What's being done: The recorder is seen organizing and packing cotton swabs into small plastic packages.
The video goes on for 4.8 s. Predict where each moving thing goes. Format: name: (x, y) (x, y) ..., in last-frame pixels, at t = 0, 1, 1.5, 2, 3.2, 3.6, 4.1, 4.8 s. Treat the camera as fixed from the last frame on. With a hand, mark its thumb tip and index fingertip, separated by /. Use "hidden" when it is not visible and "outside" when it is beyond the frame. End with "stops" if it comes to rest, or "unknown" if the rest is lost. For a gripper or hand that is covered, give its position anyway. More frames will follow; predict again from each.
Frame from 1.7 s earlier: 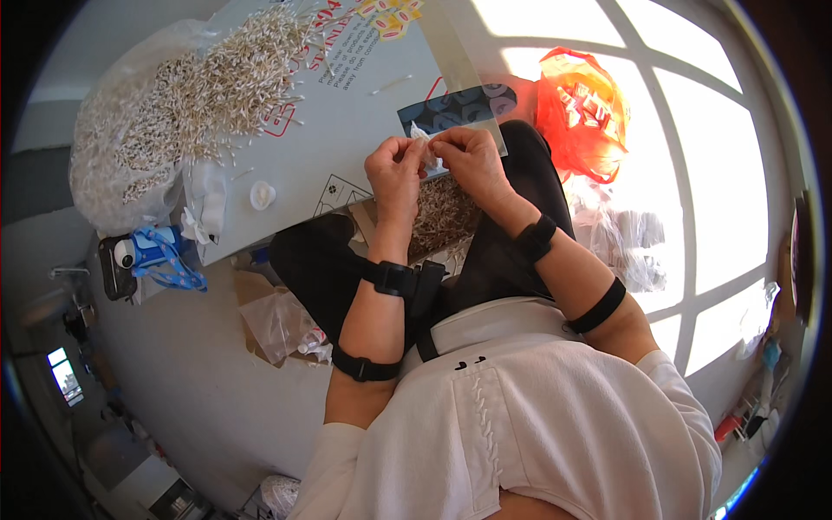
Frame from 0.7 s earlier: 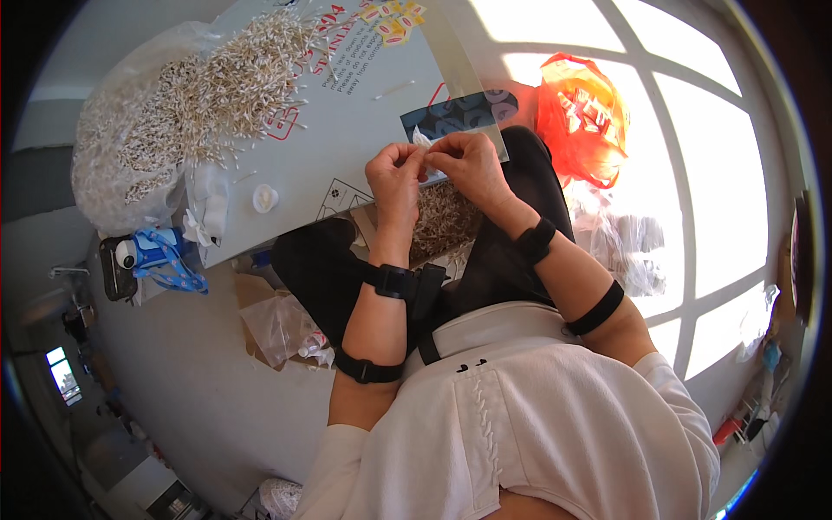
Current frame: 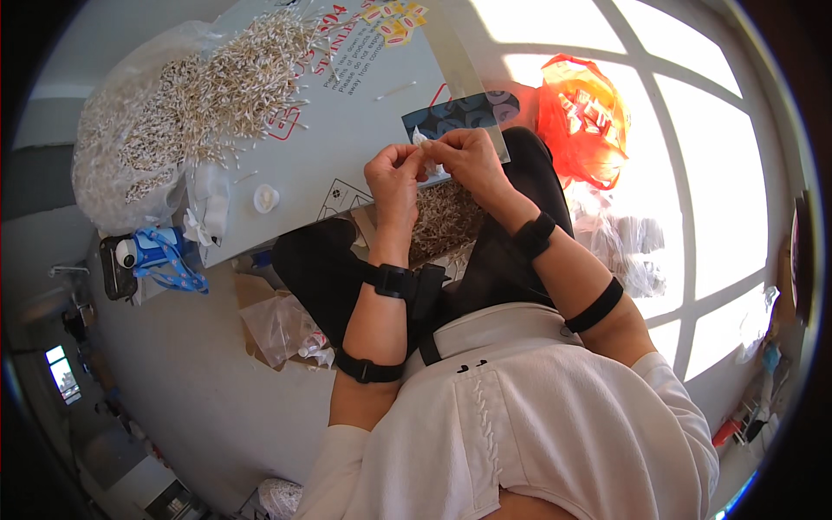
left hand: (424, 145)/(422, 153) (420, 148)/(421, 151) (265, 194)/(265, 191) (269, 186)/(268, 188) (426, 147)/(422, 157) (434, 144)/(428, 155) (428, 144)/(427, 154) (422, 146)/(425, 137)
right hand: (425, 148)/(433, 158) (425, 150)/(433, 156) (437, 153)/(445, 157) (440, 155)/(448, 157) (431, 149)/(436, 159) (436, 140)/(443, 147) stops

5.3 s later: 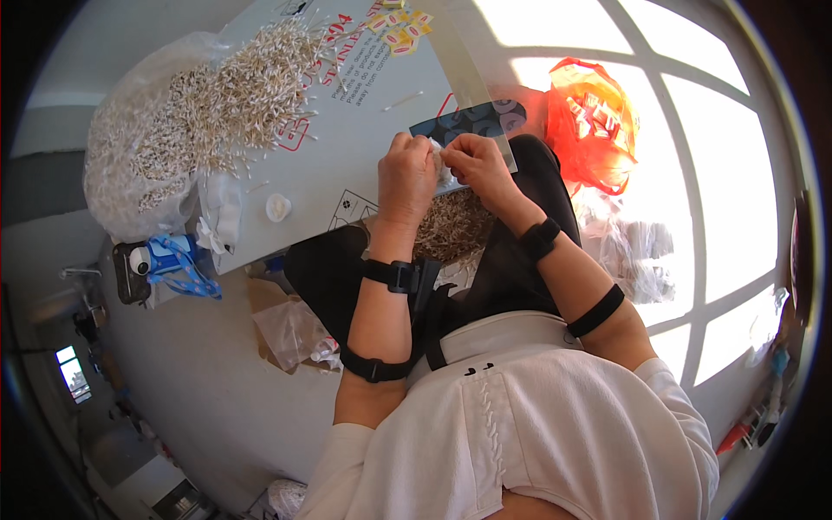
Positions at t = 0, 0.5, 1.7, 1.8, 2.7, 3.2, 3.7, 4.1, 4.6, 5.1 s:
cotton swab: (403, 101) (403, 101) (403, 101) (403, 101) (401, 102) (415, 135) (441, 143) hidden hidden hidden
left hand: (428, 150)/(428, 148) (411, 153)/(409, 151) (426, 149)/(422, 147) (420, 146)/(416, 145) (382, 114)/(376, 105) (387, 146)/(382, 145) (420, 151)/(423, 146) (431, 153)/(435, 146) stops
right hand: (443, 152)/(447, 161) (443, 176)/(437, 136) (439, 182)/(437, 147) stops

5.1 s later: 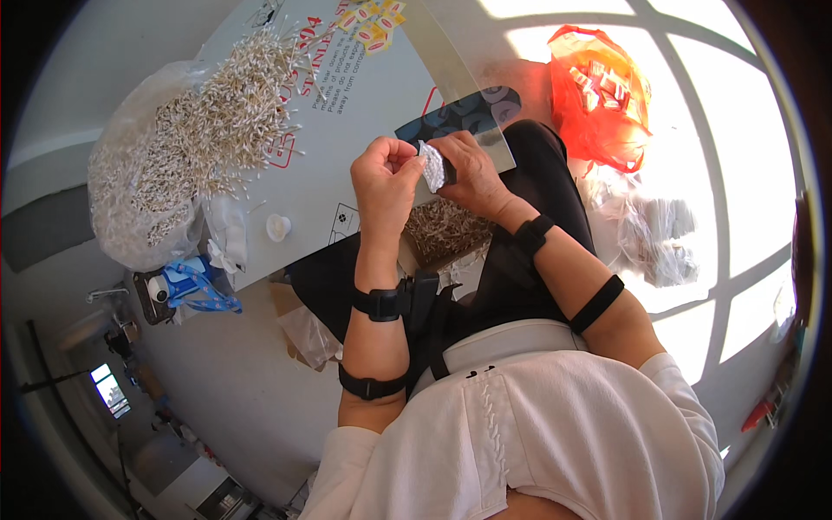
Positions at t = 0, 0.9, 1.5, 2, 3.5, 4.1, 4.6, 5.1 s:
small plastic bag filled with cotton swabs: (435, 166) (435, 169) (432, 163) (432, 165) (413, 214) (420, 257) (412, 328) (441, 407)
left hand: (422, 156)/(416, 154) (415, 165)/(424, 145) (415, 169)/(411, 164) (429, 159)/(425, 157) (371, 204)/(368, 211) (397, 253)/(391, 256) (347, 329)/(338, 343) (459, 404)/(423, 401)

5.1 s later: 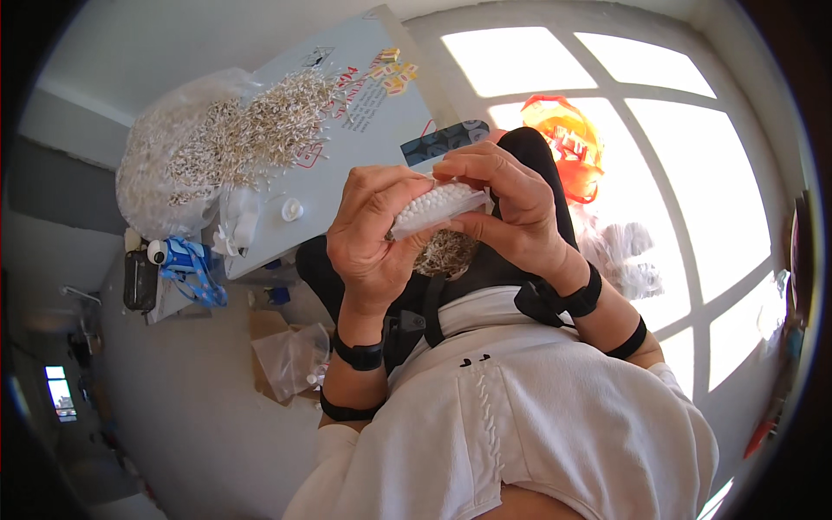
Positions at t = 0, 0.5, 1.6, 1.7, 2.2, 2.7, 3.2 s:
small plastic bag filled with cotton swabs: (438, 209) (445, 201) (446, 188) (445, 196) (440, 202) (437, 206) (434, 188)
left hand: (451, 216)/(427, 184) (465, 210)/(439, 174) (465, 212)/(429, 154) (476, 213)/(443, 161) (474, 210)/(448, 177) (475, 214)/(455, 178) (442, 202)/(424, 172)
right hand: (451, 215)/(446, 176) (461, 207)/(452, 178) (448, 207)/(438, 174) (450, 208)/(439, 174) (442, 211)/(432, 181) (443, 207)/(432, 184) (442, 199)/(431, 173)

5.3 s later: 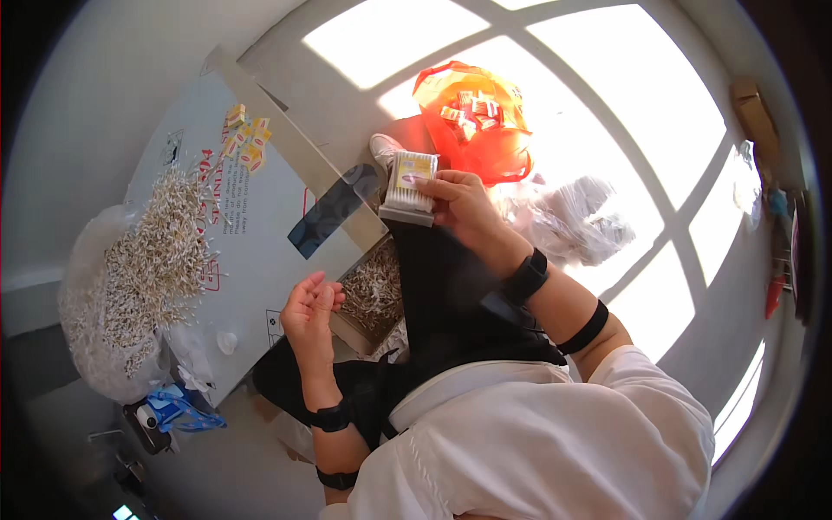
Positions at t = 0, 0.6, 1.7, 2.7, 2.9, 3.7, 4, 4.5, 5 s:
empty clear zip bag: hidden hidden hidden hidden (293, 323) (346, 236) (356, 230) (362, 223) (388, 221)
left hand: (327, 285)/(322, 272) (253, 311)/(259, 314) (214, 359)/(214, 358) (202, 355)/(197, 356) (279, 330)/(273, 328) (332, 253)/(333, 251) (338, 240)/(342, 242) (355, 229)/(354, 239) (383, 207)/(375, 218)
right hand: (415, 178)/(418, 186) (383, 181)/(377, 181) (342, 258)/(340, 257) (323, 262)/(330, 267) (289, 270)/(295, 298) (347, 224)/(338, 229) (357, 215)/(349, 222) (371, 200)/(379, 202) (383, 200)/(393, 206)

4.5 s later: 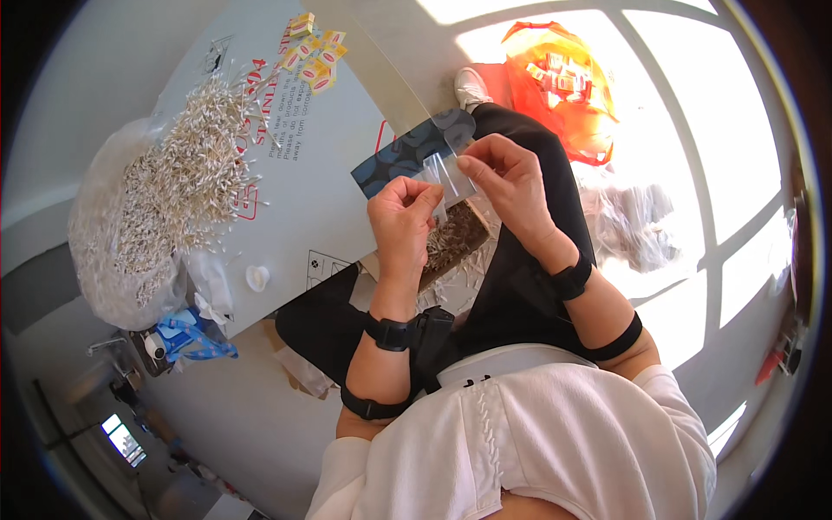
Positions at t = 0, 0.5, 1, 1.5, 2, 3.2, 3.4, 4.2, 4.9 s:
empty clear zip bag: (449, 181) (479, 185) (485, 123) (496, 94) (495, 97) (494, 100) (494, 100) (476, 105) (475, 105)
left hand: (439, 185)/(434, 196) (477, 168)/(465, 178) (477, 117)/(477, 112) (466, 101)/(468, 94) (461, 106)/(465, 100) (459, 93)/(454, 97) (456, 91)/(455, 94) (451, 101)/(450, 98) (446, 98)/(452, 93)
right hand: (466, 157)/(472, 160) (477, 159)/(486, 169) (502, 110)/(505, 130) (483, 111)/(479, 117) (479, 119)/(475, 126) (478, 127)/(473, 133) (478, 128)/(474, 134) (483, 129)/(481, 131) (477, 130)/(474, 133)

